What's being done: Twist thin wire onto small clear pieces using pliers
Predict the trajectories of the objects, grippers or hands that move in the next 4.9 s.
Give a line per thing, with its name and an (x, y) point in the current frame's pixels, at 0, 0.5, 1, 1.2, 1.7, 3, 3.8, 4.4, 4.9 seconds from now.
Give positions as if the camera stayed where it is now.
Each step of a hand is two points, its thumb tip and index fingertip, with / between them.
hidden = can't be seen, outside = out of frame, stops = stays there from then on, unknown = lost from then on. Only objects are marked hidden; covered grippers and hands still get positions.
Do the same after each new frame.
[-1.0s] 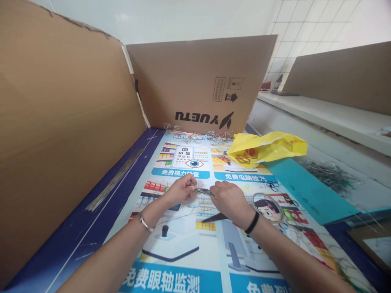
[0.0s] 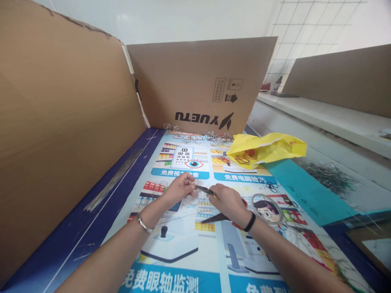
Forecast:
needle-nose pliers: (208, 191) (208, 190) (211, 191) (214, 184) (213, 186) (209, 189) stops
right hand: (211, 194)/(213, 197) (214, 191)/(214, 193) (216, 190)/(217, 193) (218, 186)/(216, 185) (218, 186)/(216, 186) (215, 188)/(215, 192) (215, 189)/(214, 190) (214, 191)/(214, 191) (216, 188)/(215, 189)

